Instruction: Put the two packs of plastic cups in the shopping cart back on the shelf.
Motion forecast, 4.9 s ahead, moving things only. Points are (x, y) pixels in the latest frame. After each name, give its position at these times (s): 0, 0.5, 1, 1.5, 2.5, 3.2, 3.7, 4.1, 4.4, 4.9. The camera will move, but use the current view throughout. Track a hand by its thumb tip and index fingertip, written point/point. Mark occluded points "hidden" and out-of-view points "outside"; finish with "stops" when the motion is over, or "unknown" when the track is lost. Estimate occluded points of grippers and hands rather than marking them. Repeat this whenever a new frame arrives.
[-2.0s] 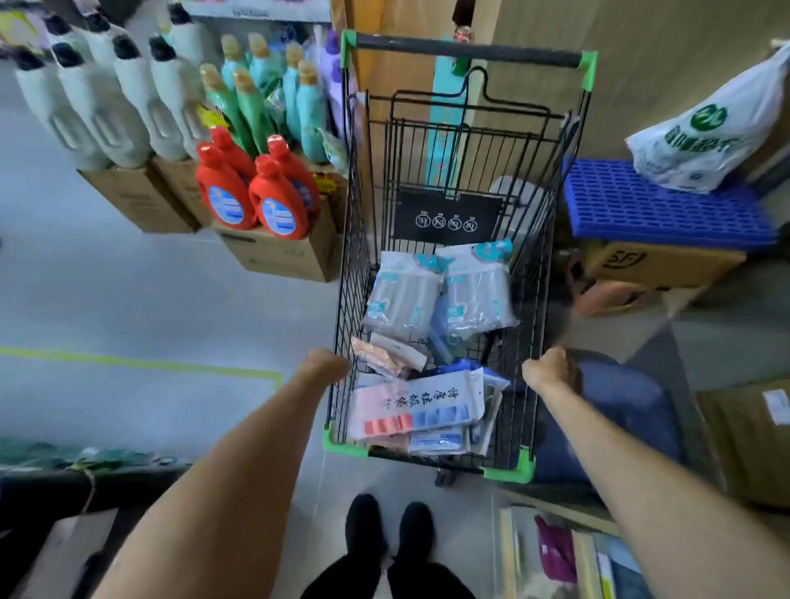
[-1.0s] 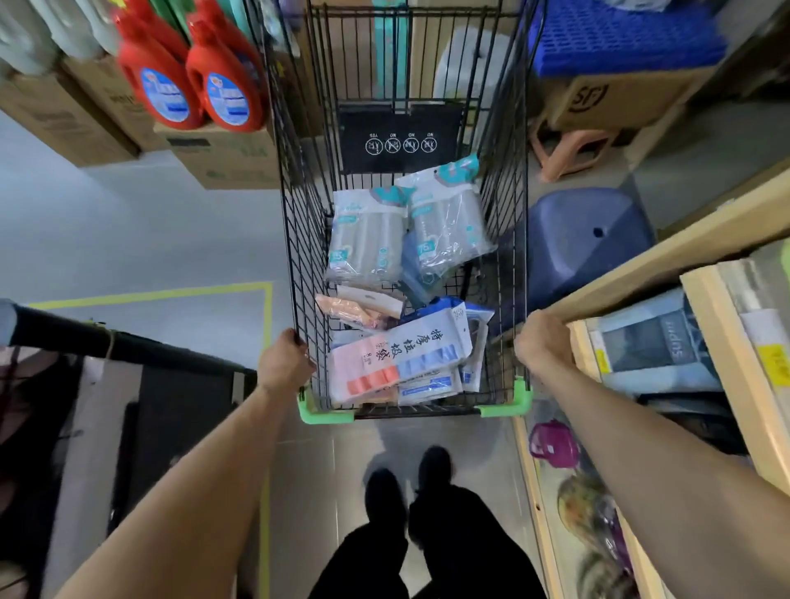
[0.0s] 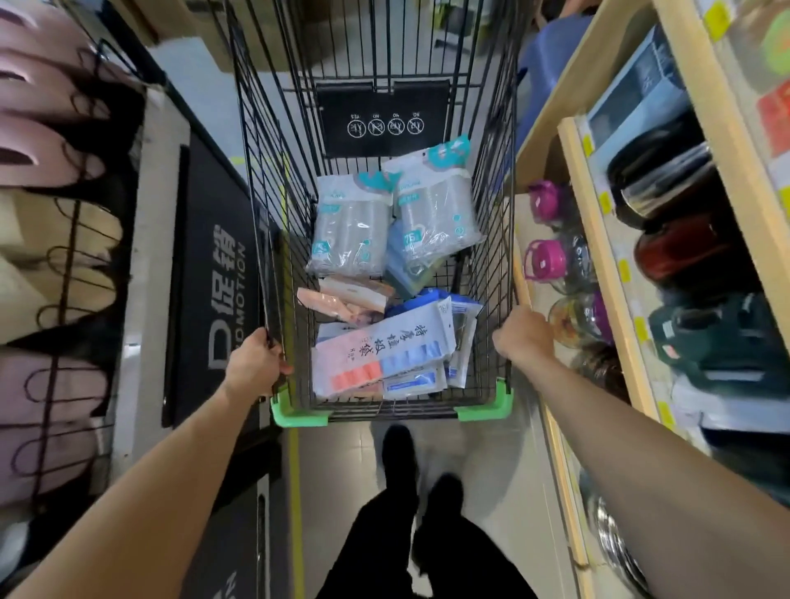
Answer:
black wire shopping cart with green corners: (389, 222) (387, 358) (397, 363) stops
pack of clear plastic cups with teal label: (351, 226) (351, 226) (357, 374) (358, 364) (454, 354) outside outside outside outside outside
pack of clear plastic cups with teal label: (433, 204) (433, 204) (437, 350) (439, 349) (673, 404) outside outside outside outside outside
left hand: (268, 348)/(277, 352) (253, 485)/(229, 519) (344, 381)/(315, 366) (353, 378)/(339, 374) (411, 401)/(417, 364) outside outside outside outside outside
right hand: (508, 337)/(509, 340) (508, 472)/(520, 478) (458, 374)/(472, 366) (434, 373)/(458, 363) (667, 515)/(753, 495) outside outside outside outside outside

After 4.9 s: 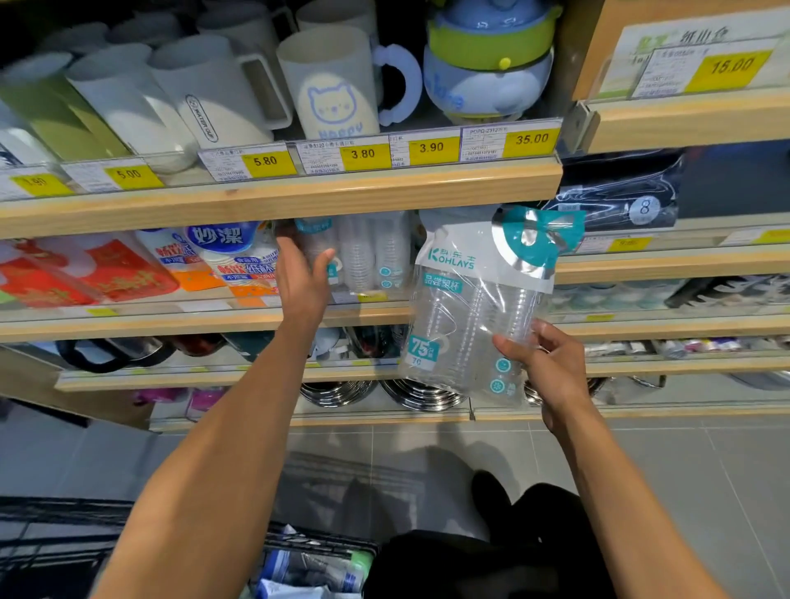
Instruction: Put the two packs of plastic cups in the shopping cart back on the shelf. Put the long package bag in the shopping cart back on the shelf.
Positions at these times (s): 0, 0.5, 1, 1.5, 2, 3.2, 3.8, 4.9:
black wire shopping cart with green corners: (80, 556) (80, 556) (80, 556) (80, 556) (80, 556) outside outside outside
pack of clear plastic cups with teal label: (481, 303) (475, 276) (459, 244) (459, 241) (458, 239) hidden hidden hidden
left hand: (331, 249)/(299, 243) (327, 274)/(309, 261) (418, 282)/(396, 253) (419, 268)/(400, 252) (415, 255)/(396, 256) outside outside outside
right hand: (491, 342)/(505, 322) (495, 306)/(515, 289) (476, 246)/(498, 231) (477, 230)/(507, 215) (481, 237)/(487, 241) (317, 561)/(330, 572) (403, 538)/(422, 538) (777, 527)/(775, 523)

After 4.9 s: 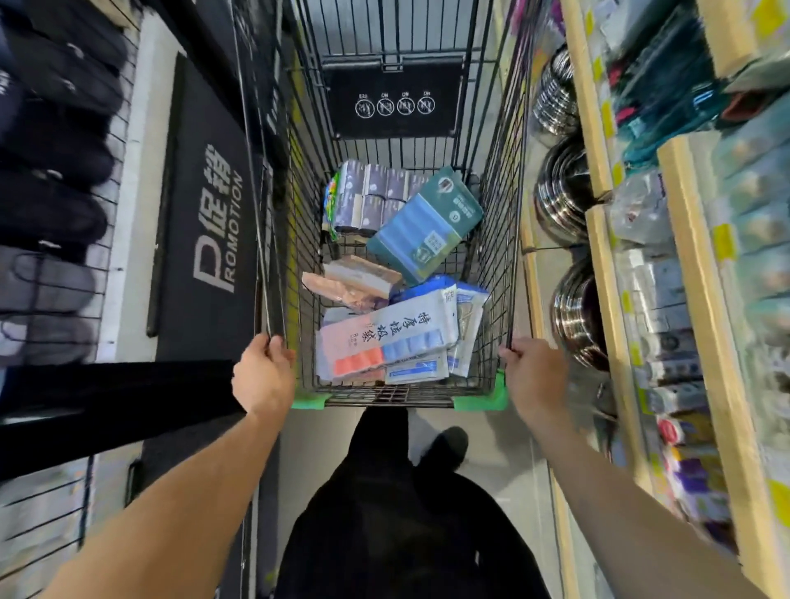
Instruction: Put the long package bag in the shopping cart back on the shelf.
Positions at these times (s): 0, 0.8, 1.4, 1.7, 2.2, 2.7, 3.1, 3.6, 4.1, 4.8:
black wire shopping cart with green corners: (397, 210) (406, 235) stops
long pink and blue garbage bag package: (388, 335) (396, 361) (413, 353) (502, 356) outside outside outside outside outside outside
left hand: (273, 337)/(283, 352) (373, 398)/(374, 358) (357, 336)/(355, 351) (387, 323)/(394, 332) (741, 358)/outside outside outside outside outside (408, 268)/(412, 272)
right hand: (501, 348)/(502, 356) (440, 357)/(461, 357) (434, 357)/(456, 353) (551, 398)/(578, 403) outside outside outside outside outside (493, 282)/(490, 288)

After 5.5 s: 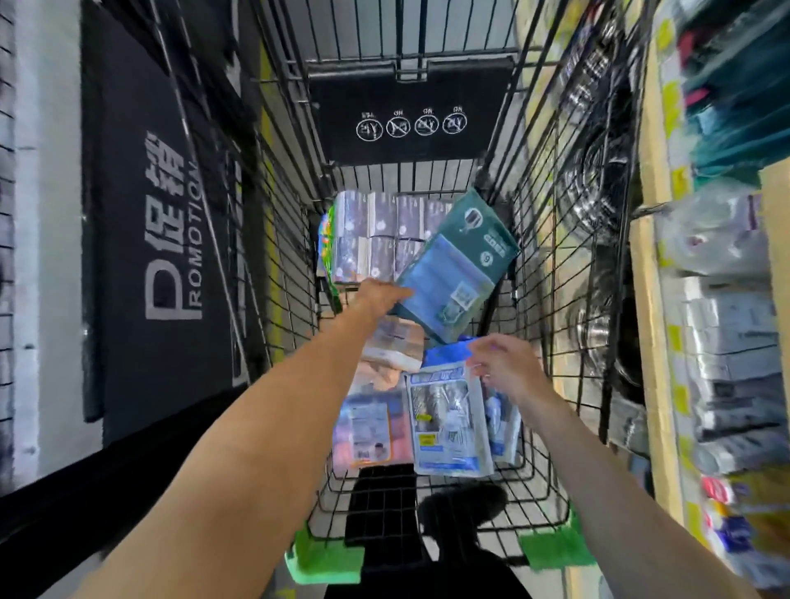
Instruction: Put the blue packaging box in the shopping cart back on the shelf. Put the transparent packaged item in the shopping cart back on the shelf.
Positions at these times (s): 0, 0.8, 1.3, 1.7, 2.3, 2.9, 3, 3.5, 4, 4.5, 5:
blue and dark green package: (454, 266) (419, 312) (427, 276) (723, 492) outside outside outside outside stops
transparent multipack of purple tissues: (385, 235) (385, 235) (385, 235) (385, 235) (385, 235) (385, 235) (385, 235) (385, 235) (385, 235) (407, 242) (412, 271)
left hand: (413, 297)/(401, 300) (398, 297)/(381, 274) (380, 186)/(382, 194) (788, 474)/(753, 444) unknown
right hand: (469, 348)/(467, 354) (480, 318)/(510, 289) (527, 310)/(519, 303) outside unknown

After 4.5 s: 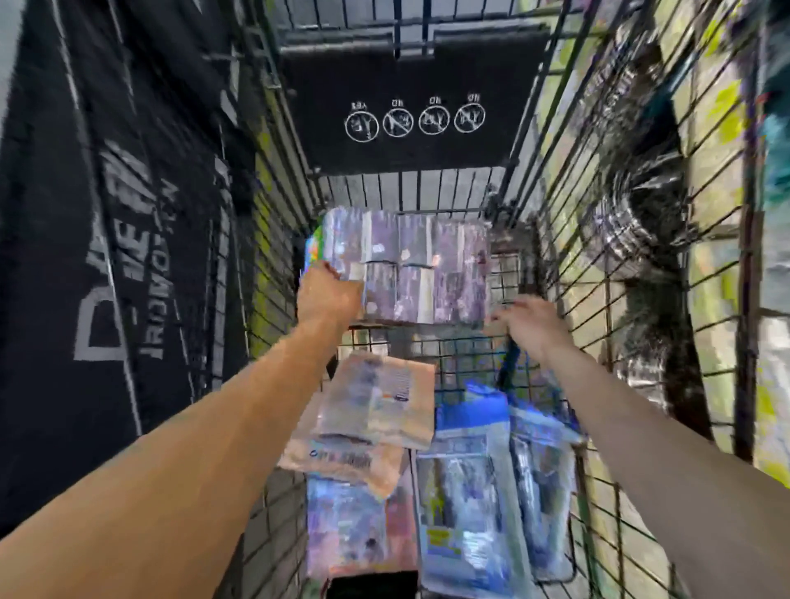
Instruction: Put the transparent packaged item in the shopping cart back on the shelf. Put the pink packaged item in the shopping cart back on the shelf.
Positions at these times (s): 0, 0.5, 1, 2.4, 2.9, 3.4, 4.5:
black wire shopping cart with green corners: (420, 284) (420, 284) (420, 284) (420, 284) (420, 284) (412, 289) outside
transparent multipack of purple tissues: (405, 267) (410, 303) (604, 326) hidden hidden hidden hidden
left hand: (370, 283)/(348, 281) (334, 319)/(333, 300) (361, 361)/(382, 277) unknown
right hand: (492, 310)/(502, 309) (477, 341)/(488, 335) (752, 499)/outside unknown

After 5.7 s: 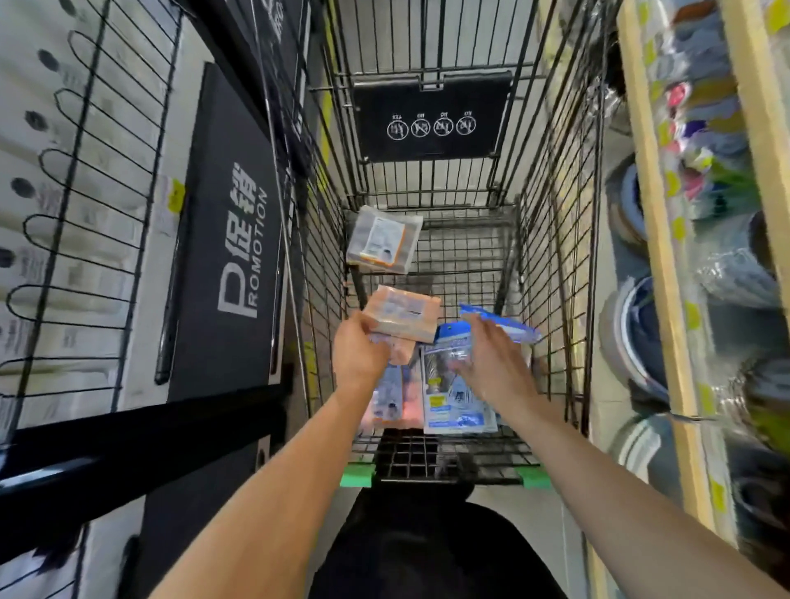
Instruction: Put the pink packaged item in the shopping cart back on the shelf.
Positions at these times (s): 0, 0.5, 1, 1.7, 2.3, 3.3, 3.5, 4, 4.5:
pink and purple small package: (402, 312) (400, 300) (406, 264) (460, 258) (480, 242) hidden hidden outside outside
pink and blue small package: (395, 348) (388, 340) (386, 323) (402, 303) (410, 266) outside outside outside hidden
left hand: (382, 343)/(378, 327) (361, 335)/(368, 299) (368, 347)/(367, 302) (396, 323)/(392, 290) (404, 250)/(397, 265) outside outside outside outside
right hand: (452, 363)/(466, 316) (422, 339)/(414, 304) (419, 287)/(425, 273) (474, 281)/(480, 270) (499, 277)/(507, 268) outside outside outside outside

